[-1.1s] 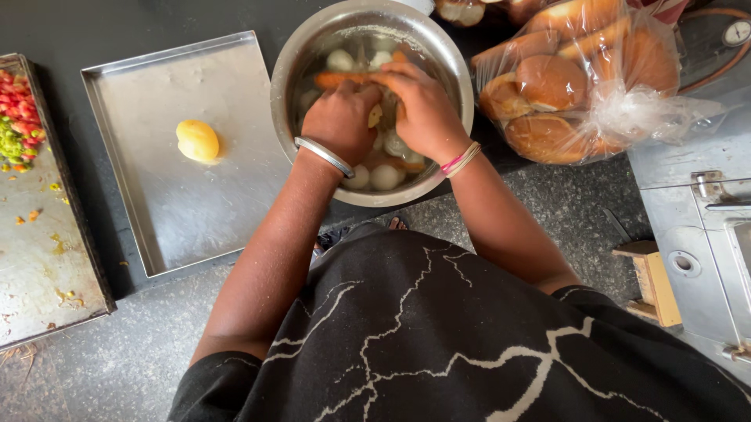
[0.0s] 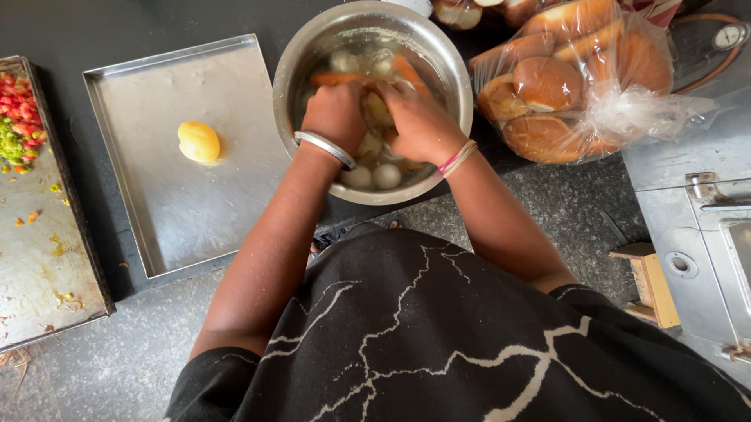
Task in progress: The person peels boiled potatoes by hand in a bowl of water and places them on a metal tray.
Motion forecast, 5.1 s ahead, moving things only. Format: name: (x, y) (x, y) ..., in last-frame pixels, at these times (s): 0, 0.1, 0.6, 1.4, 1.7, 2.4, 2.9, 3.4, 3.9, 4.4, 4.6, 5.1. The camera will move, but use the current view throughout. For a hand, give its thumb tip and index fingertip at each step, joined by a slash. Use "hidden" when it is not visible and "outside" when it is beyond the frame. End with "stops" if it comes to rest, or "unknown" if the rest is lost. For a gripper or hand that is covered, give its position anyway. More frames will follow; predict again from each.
peeled yellow potato: (377, 109) (383, 111) (388, 82) (390, 71) (391, 76) (391, 82) (396, 90) (393, 97) (396, 95) (395, 97) (393, 102) (388, 108)
left hand: (356, 100)/(363, 94) (354, 113)/(361, 107) (368, 106)/(369, 48) (373, 85)/(370, 60) (375, 84)/(374, 61) (374, 86)/(371, 65) (362, 83)/(368, 68) (380, 97)/(382, 79) (380, 105)/(382, 84) (381, 102)/(383, 83) (381, 108)/(390, 87) (378, 119)/(385, 95)
right hand: (395, 137)/(378, 84) (399, 131)/(375, 82) (404, 75)/(382, 55) (405, 80)/(388, 48) (408, 68)/(382, 54) (406, 73)/(379, 60) (376, 115)/(379, 77) (381, 124)/(378, 76) (385, 123)/(385, 76) (388, 121)/(391, 76) (389, 118)/(385, 71) (389, 125)/(385, 85)

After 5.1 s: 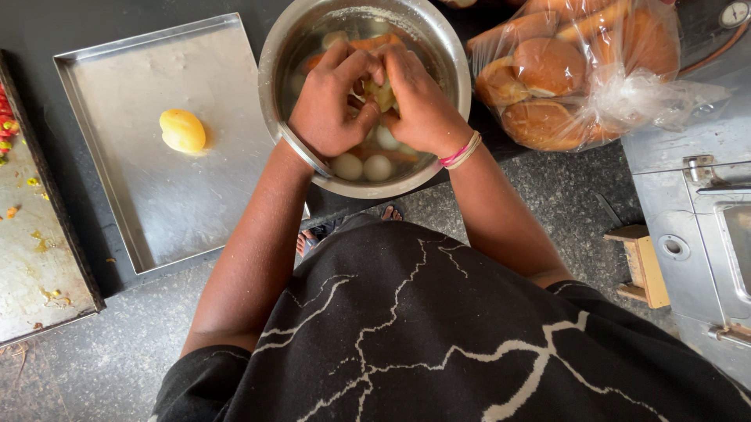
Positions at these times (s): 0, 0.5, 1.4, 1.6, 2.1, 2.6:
peeled yellow potato: (380, 91) (383, 89) (380, 92) (382, 88) (378, 98) (396, 64)
left hand: (369, 103)/(376, 78) (372, 106)/(371, 84) (374, 105)/(376, 85) (373, 105)/(369, 77) (351, 114)/(349, 113) (381, 119)/(373, 119)
right hand: (381, 110)/(376, 67) (378, 111)/(379, 52) (380, 112)/(377, 71) (378, 112)/(377, 68) (398, 120)/(374, 77) (385, 54)/(384, 39)

